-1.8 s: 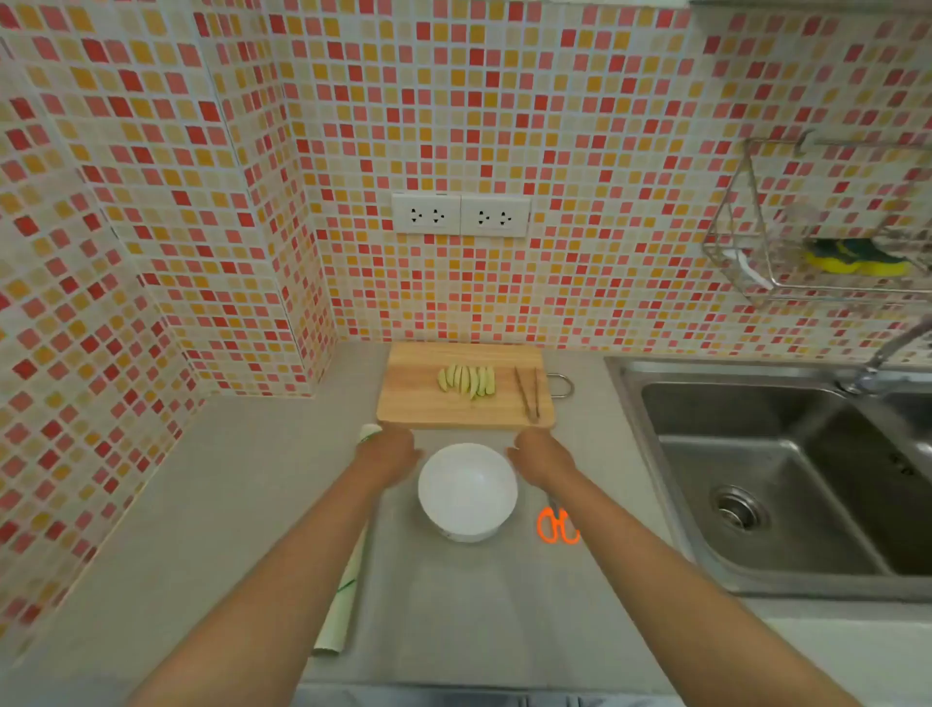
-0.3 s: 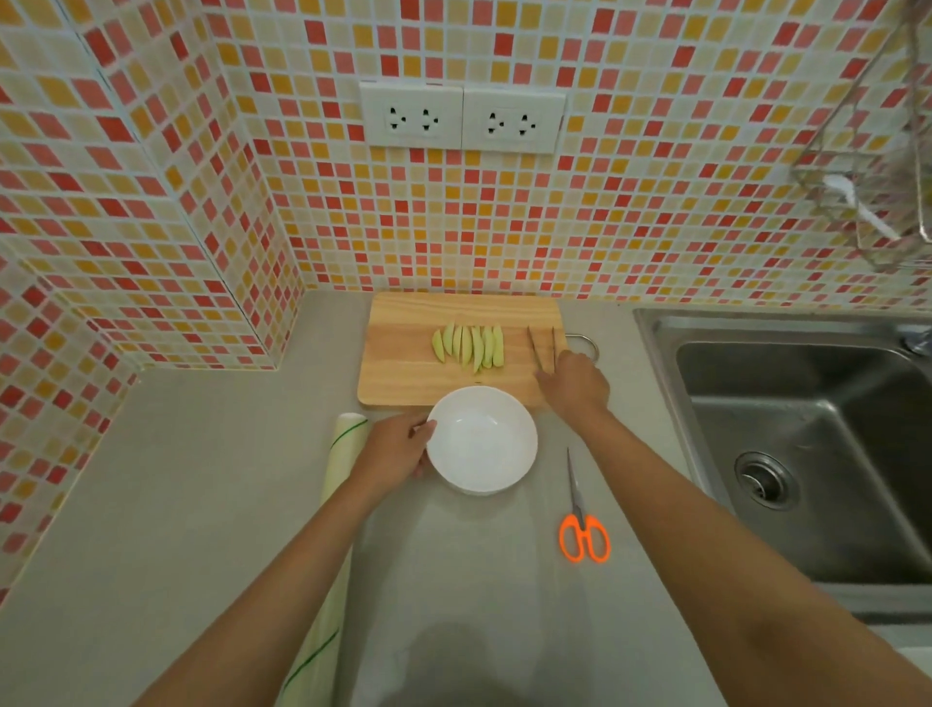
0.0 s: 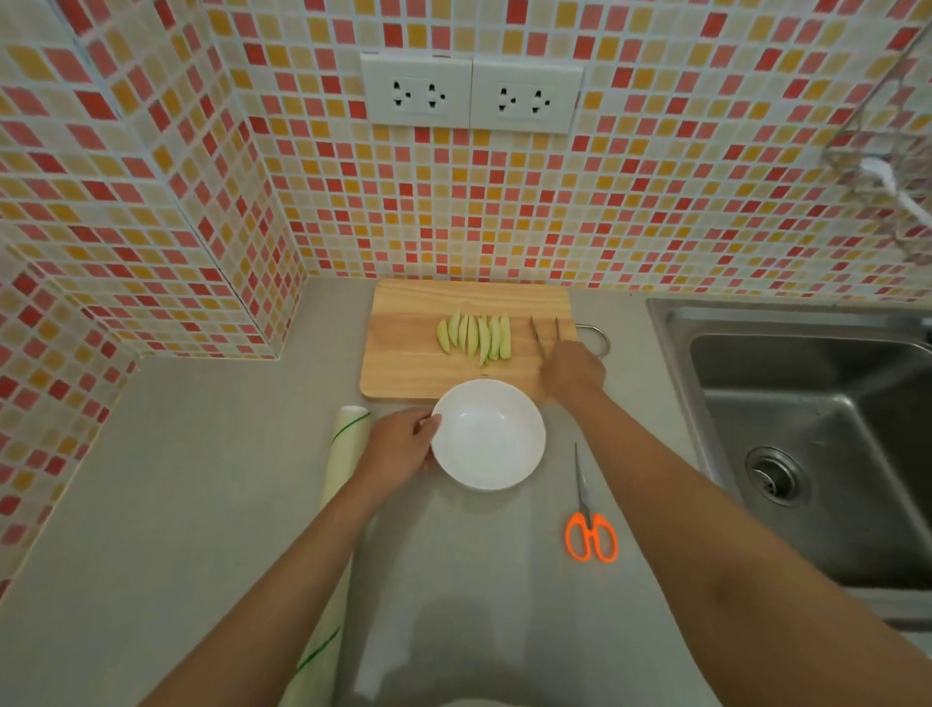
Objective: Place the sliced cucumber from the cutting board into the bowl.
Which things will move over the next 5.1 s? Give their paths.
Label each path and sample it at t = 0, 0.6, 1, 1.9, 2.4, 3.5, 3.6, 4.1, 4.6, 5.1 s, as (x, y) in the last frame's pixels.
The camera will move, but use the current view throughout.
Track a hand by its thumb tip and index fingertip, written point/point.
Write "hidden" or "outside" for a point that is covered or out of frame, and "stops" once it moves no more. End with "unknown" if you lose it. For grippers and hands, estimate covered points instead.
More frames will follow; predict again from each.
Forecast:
small metal tongs: (548, 344) (516, 350) (515, 348) (517, 362) (500, 351) (492, 350) (488, 350) (496, 456) (473, 348) (473, 349)
cucumber slice: (505, 338) (505, 338) (509, 333) (506, 435) stops
cucumber slice: (495, 338) (495, 338) (495, 338) (495, 338) (498, 330) (489, 434) stops
cucumber slice: (484, 340) (484, 340) (484, 340) (484, 340) (484, 340) (482, 336) (482, 332) (480, 430) (485, 446) (485, 446)
right hand: (552, 367)/(554, 367) (513, 362)/(529, 369) (519, 361)/(524, 369) (515, 378)/(538, 398) (510, 365)/(507, 370) (491, 369)/(497, 369) (495, 366)/(497, 368) (508, 484)/(520, 507) (476, 360)/(485, 367) (483, 365)/(482, 367)

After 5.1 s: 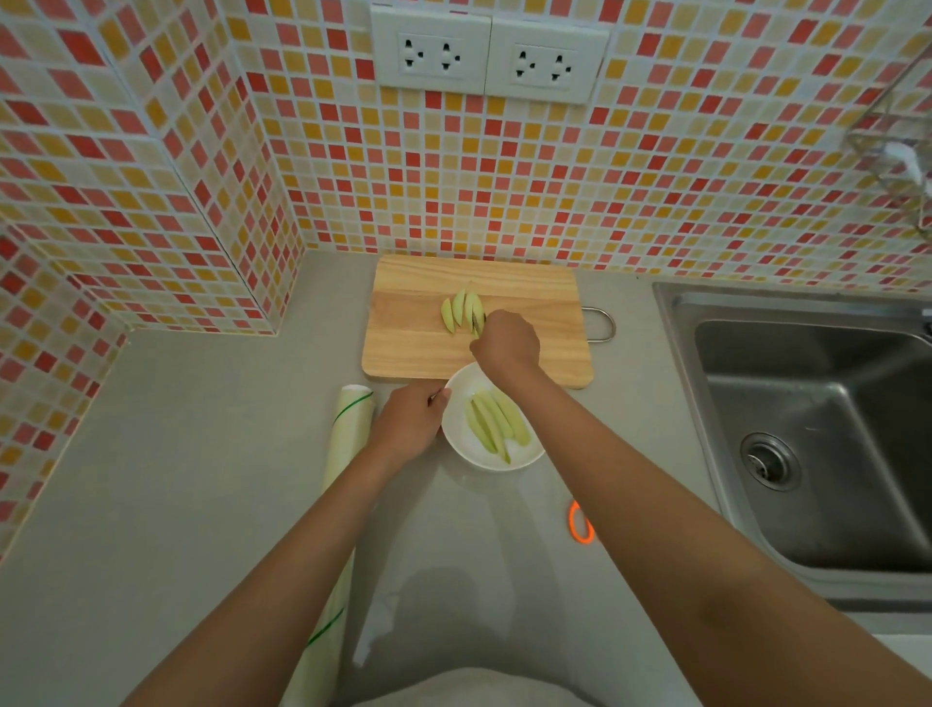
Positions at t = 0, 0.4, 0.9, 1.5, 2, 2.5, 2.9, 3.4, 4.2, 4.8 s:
small metal tongs: (478, 329) (510, 413) (478, 328) (514, 418) (479, 327) (488, 327) (521, 438) (470, 326) (466, 322) (502, 447)
cucumber slice: (478, 311) (491, 379) (501, 420) hidden hidden hidden hidden hidden hidden hidden
cucumber slice: (467, 308) (467, 308) (467, 308) (491, 378) (500, 412) hidden hidden hidden hidden hidden
cucumber slice: (459, 306) (459, 306) (459, 306) (459, 306) (459, 306) (478, 303) (498, 406) (496, 408) hidden hidden
cucumber slice: (447, 315) (447, 315) (447, 315) (447, 315) (447, 315) (447, 315) (447, 315) (447, 315) (449, 308) (464, 447)
right hand: (489, 346)/(490, 348) (521, 439)/(545, 461) (477, 341)/(491, 347) (529, 444)/(551, 463) (479, 340)/(495, 347) (492, 346)/(510, 359) (531, 459)/(557, 479) (476, 344)/(491, 352) (481, 341)/(489, 347) (514, 467)/(533, 487)

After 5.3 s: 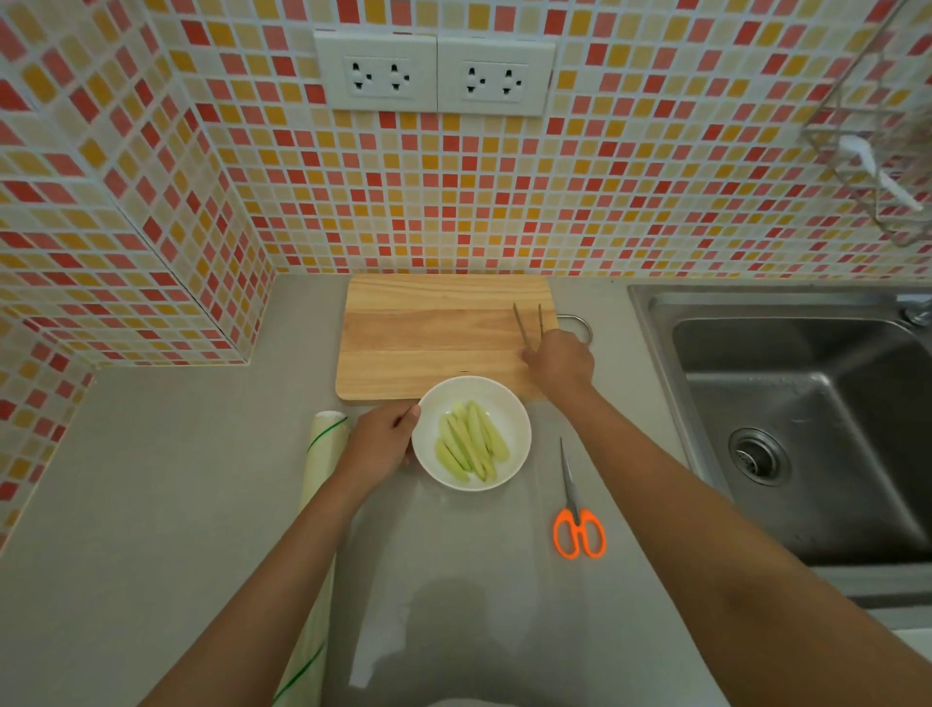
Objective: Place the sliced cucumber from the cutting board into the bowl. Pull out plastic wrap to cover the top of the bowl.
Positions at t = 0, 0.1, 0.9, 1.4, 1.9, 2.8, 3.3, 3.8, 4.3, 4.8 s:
white bowl: (472, 433) (472, 433) (475, 450) (473, 491) (479, 501) stops
roll of plastic wrap: (315, 570) (315, 570) (315, 570) (315, 570) (311, 574) (412, 556) (431, 570) (431, 586) (432, 572) (435, 565)
left hand: (411, 407)/(417, 433) (413, 406)/(421, 432) (416, 446)/(438, 431) (414, 483)/(431, 464) (322, 520)/(303, 543) (414, 474)/(434, 462) (433, 491)/(447, 483) (431, 498)/(452, 480) (422, 475)/(454, 485) (416, 467)/(454, 491)
right hand: (521, 351)/(540, 359) (516, 352)/(537, 357) (542, 454)/(535, 485) (535, 490)/(531, 527) (538, 493)/(530, 499) (439, 416)/(446, 429) (490, 429)/(489, 442) (500, 407)/(489, 438) (497, 422)/(477, 466) (492, 447)/(474, 495)

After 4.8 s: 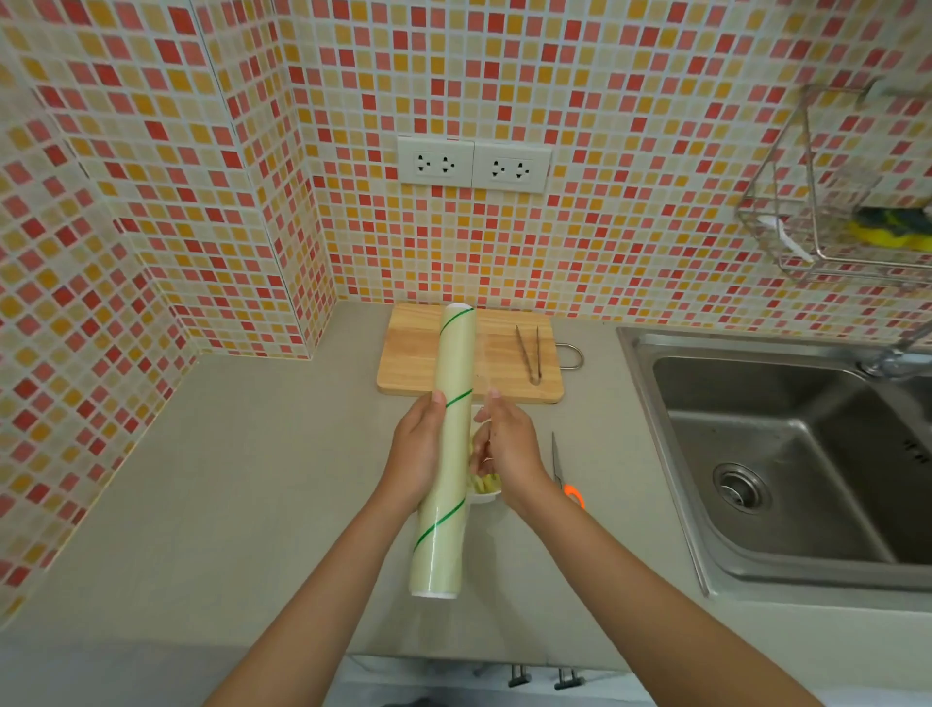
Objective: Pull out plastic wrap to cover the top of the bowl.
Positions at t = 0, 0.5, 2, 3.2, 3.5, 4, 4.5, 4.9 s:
roll of plastic wrap: (447, 446) (445, 423) (452, 434) (444, 451) (432, 446) (419, 439) (409, 445) (405, 452)
left hand: (439, 390)/(463, 411) (435, 365)/(457, 384) (461, 389)/(468, 397) (482, 419)/(463, 415) (458, 398)/(445, 407) (451, 413)/(428, 404) (441, 416)/(412, 406) (418, 417)/(416, 421)
right hand: (491, 391)/(477, 423) (491, 380)/(484, 423) (517, 384)/(512, 416) (532, 397)/(533, 434) (541, 396)/(537, 430) (544, 400)/(532, 417) (547, 411)/(535, 428) (546, 422)/(536, 441)

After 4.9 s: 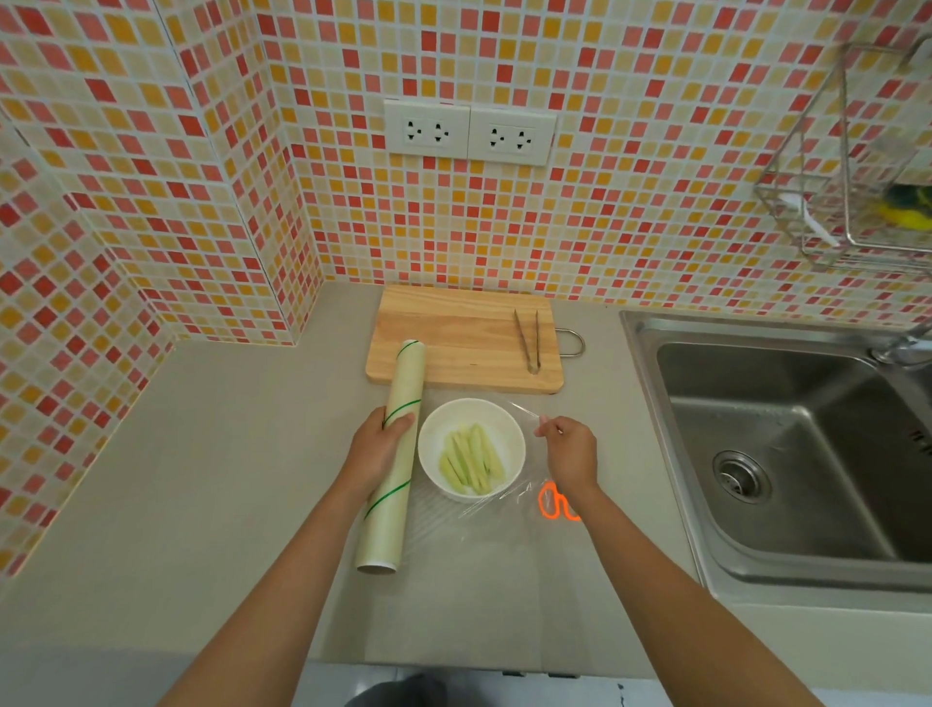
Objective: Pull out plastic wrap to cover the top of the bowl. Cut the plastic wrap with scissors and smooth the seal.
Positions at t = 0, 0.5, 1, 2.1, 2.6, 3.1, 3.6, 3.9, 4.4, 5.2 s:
orange-handled scissors: (555, 485) (555, 485) (555, 485) (555, 485) (555, 485) (555, 485) (555, 485) (555, 485) (552, 481) (465, 520)
roll of plastic wrap: (395, 453) (397, 455) (398, 454) (385, 454) stops
left hand: (410, 413)/(407, 416) (410, 416)/(410, 418) (410, 414)/(410, 415) (394, 411)/(401, 421) (378, 416)/(393, 425) (374, 416)/(391, 432) (375, 416)/(391, 433) (376, 414)/(392, 433) (377, 412)/(387, 436) (376, 413)/(386, 439)
right hand: (545, 417)/(535, 436) (532, 433)/(532, 453) (537, 389)/(520, 396) (512, 412)/(492, 408) (508, 413)/(488, 409) (507, 411)/(490, 411) (522, 403)/(518, 407) (555, 490)/(565, 489) (555, 485)/(567, 499) (459, 529)/(452, 535)

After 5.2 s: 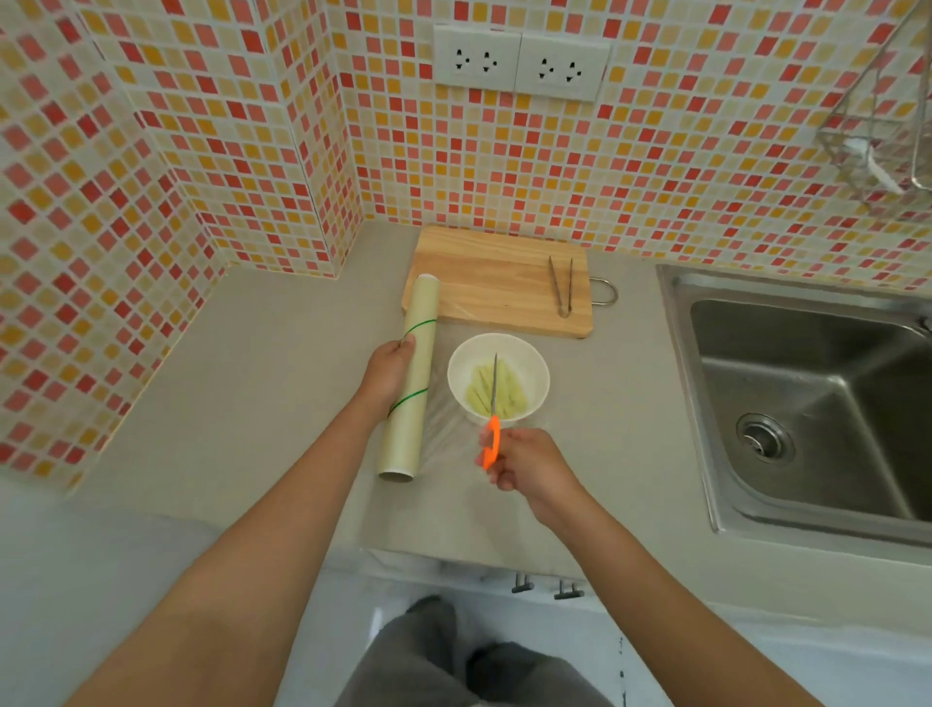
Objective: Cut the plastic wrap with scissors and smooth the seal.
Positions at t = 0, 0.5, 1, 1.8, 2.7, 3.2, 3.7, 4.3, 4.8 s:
orange-handled scissors: (494, 417) (460, 511) (399, 490) (385, 455) (383, 418) (387, 385) (393, 360) (400, 332) (404, 305)
right hand: (484, 440)/(478, 444) (449, 489)/(453, 542) (417, 478)/(413, 534) (408, 461)/(412, 504) (415, 433)/(417, 473) (419, 407)/(433, 451) (424, 387)/(431, 425) (429, 358)/(434, 404) (432, 334)/(433, 379)

